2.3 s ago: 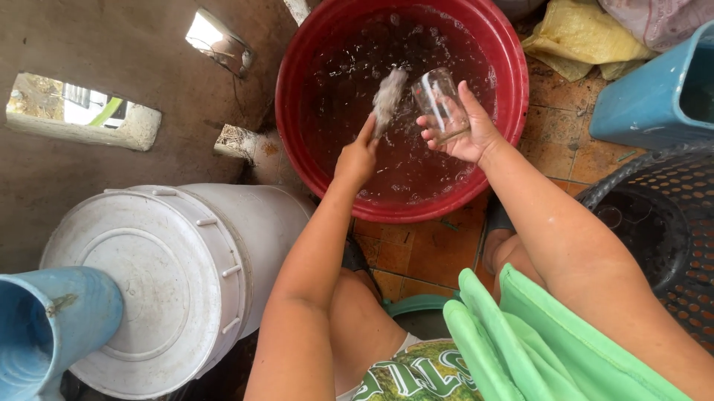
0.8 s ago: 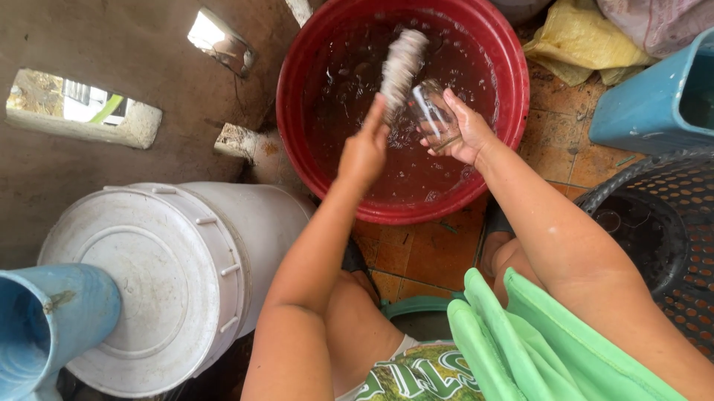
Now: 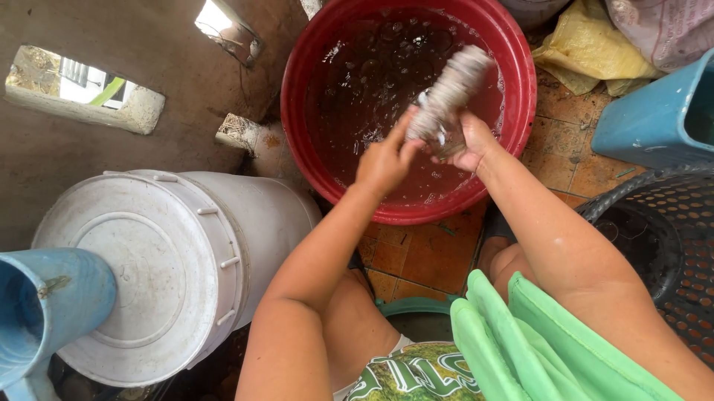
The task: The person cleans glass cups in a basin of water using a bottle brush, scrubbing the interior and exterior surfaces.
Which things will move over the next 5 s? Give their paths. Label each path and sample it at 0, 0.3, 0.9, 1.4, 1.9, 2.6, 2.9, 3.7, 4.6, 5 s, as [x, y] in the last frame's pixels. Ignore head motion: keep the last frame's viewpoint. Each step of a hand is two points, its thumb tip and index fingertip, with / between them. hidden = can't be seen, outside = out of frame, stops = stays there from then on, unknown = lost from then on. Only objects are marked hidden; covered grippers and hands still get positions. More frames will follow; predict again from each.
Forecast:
clear glass cup: [445, 134] [446, 133] [434, 132] [432, 115] [438, 123] [446, 127] [437, 104] [427, 126] [448, 114] [453, 147]
white string-wrapped bottle brush: [435, 109] [429, 104] [413, 93] [462, 135] [412, 85] [429, 98] [453, 124] [409, 97] [356, 163] [356, 132]
left hand: [424, 143]/[415, 108] [421, 140]/[412, 103] [413, 132]/[401, 95] [436, 154]/[431, 118] [408, 126]/[394, 89] [419, 137]/[410, 100] [430, 149]/[425, 113] [398, 134]/[389, 98] [355, 176]/[351, 160] [351, 158]/[344, 142]
right hand: [450, 99]/[432, 112] [450, 102]/[436, 115] [446, 107]/[427, 121] [452, 104]/[430, 117] [453, 106]/[427, 113] [456, 99]/[430, 113] [459, 103]/[435, 116] [422, 154]/[436, 99] [447, 117]/[462, 103] [456, 136]/[474, 136]

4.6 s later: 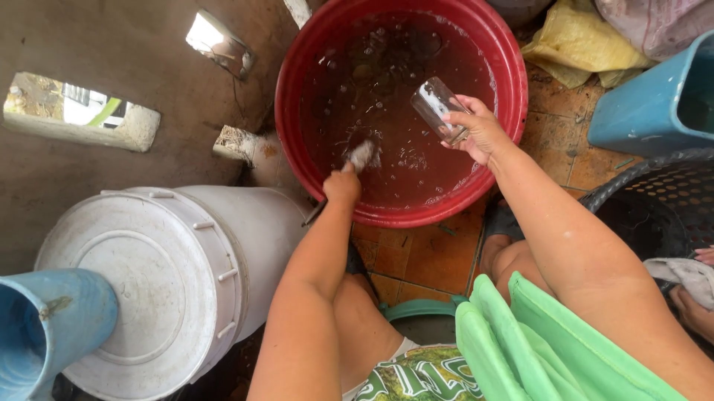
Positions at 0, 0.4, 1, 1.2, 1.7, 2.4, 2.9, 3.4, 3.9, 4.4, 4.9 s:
clear glass cup: [442, 111] [450, 143] [421, 114] [446, 94] [472, 98] [468, 99] [489, 89] [483, 91] [497, 91] [502, 85] [490, 89]
white string-wrapped bottle brush: [354, 164] [351, 134] [344, 126] [360, 140] [388, 163] [442, 166] [434, 163] [445, 161] [457, 176] [452, 168] [452, 151]
left hand: [354, 177]/[348, 162] [347, 160]/[340, 144] [334, 153]/[331, 136] [339, 171]/[339, 145] [360, 199]/[366, 172] [430, 195]/[439, 187] [416, 211]/[402, 170] [416, 206]/[416, 176] [432, 212]/[442, 193] [426, 213]/[423, 182] [432, 198]/[428, 166]
right hand: [441, 114]/[455, 99] [452, 132]/[470, 131] [425, 111]/[444, 101] [455, 87]/[480, 77] [521, 68]/[492, 86] [495, 68]/[473, 85] [520, 55]/[492, 67] [518, 59]/[484, 69] [538, 67]/[495, 66] [542, 62]/[496, 65] [523, 65]/[482, 73]

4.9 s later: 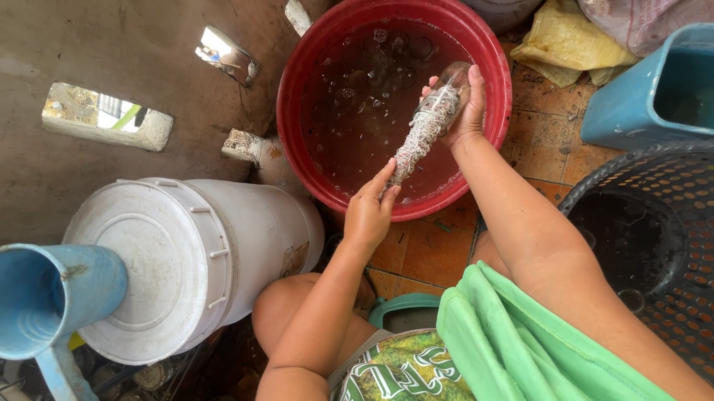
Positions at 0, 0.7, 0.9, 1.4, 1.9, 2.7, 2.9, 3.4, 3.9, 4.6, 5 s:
clear glass cup: [448, 91] [438, 89] [432, 101] [427, 99] [430, 94] [449, 101] [475, 90] [459, 98] [435, 111] [446, 92] [420, 95]
white string-wrapped bottle brush: [414, 147] [423, 141] [420, 143] [417, 139] [419, 136] [413, 138] [365, 155] [384, 144] [414, 139] [411, 147] [407, 134]
left hand: [397, 189]/[395, 161] [406, 171]/[410, 151] [403, 172]/[403, 147] [400, 169]/[400, 149] [401, 165]/[407, 149] [392, 164]/[394, 145] [367, 176]/[367, 165] [369, 168]/[370, 154] [392, 169]/[399, 142] [388, 182]/[394, 160] [394, 174]/[392, 147]
right hand: [473, 69]/[442, 78] [461, 72]/[427, 69] [429, 76]/[440, 75] [437, 72]/[434, 70] [442, 70]/[430, 75] [442, 74]/[439, 80] [475, 69]/[480, 71] [481, 73]/[474, 82] [441, 80]/[436, 93] [460, 69]/[450, 75] [429, 78]/[424, 76]

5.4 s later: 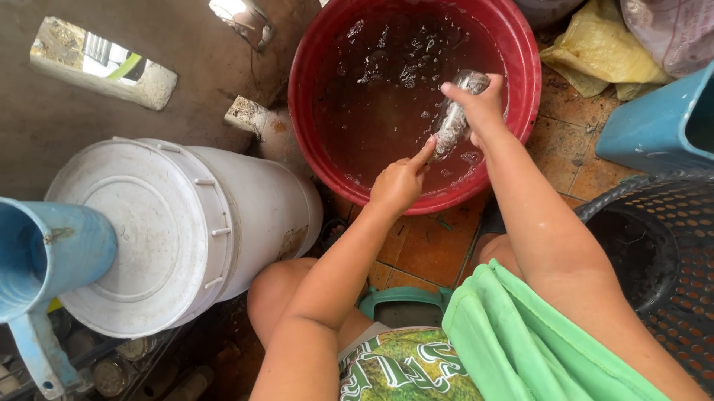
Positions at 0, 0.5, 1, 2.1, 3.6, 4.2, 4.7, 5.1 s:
clear glass cup: [460, 102] [460, 92] [472, 90] [481, 76] [463, 82] [456, 121] [466, 97] [461, 107]
white string-wrapped bottle brush: [447, 134] [441, 129] [447, 133] [391, 163] [369, 97] [408, 110] [396, 160] [432, 158]
left hand: [428, 167]/[434, 138] [419, 165]/[424, 136] [425, 162]/[430, 136] [382, 183]/[380, 168] [356, 135]/[351, 102] [389, 150]/[385, 125] [392, 174]/[391, 178] [412, 196]/[414, 165]
right hand: [450, 79]/[466, 77] [480, 58]/[467, 65] [506, 51]/[465, 58] [449, 91]/[488, 49] [454, 72]/[484, 46] [461, 116]/[450, 122] [482, 91]/[463, 81] [482, 87]/[473, 97]

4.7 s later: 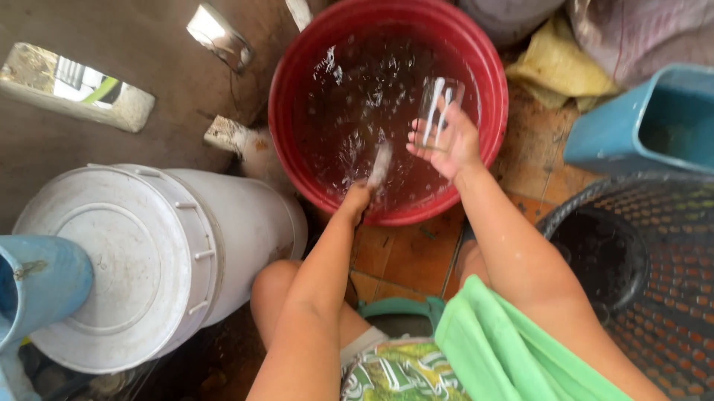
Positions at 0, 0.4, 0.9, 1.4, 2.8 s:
clear glass cup: [438, 114] [435, 123] [417, 143] [424, 126] [429, 133]
white string-wrapped bottle brush: [377, 175] [409, 172] [386, 125] [403, 167] [405, 157]
left hand: [374, 189]/[373, 193] [392, 210]/[393, 179] [383, 172]/[382, 143] [394, 198]/[396, 169] [403, 194]/[404, 164]
right hand: [452, 108]/[435, 99] [453, 104]/[446, 113] [436, 118]/[421, 125] [442, 113]/[422, 109] [443, 108]/[426, 111]

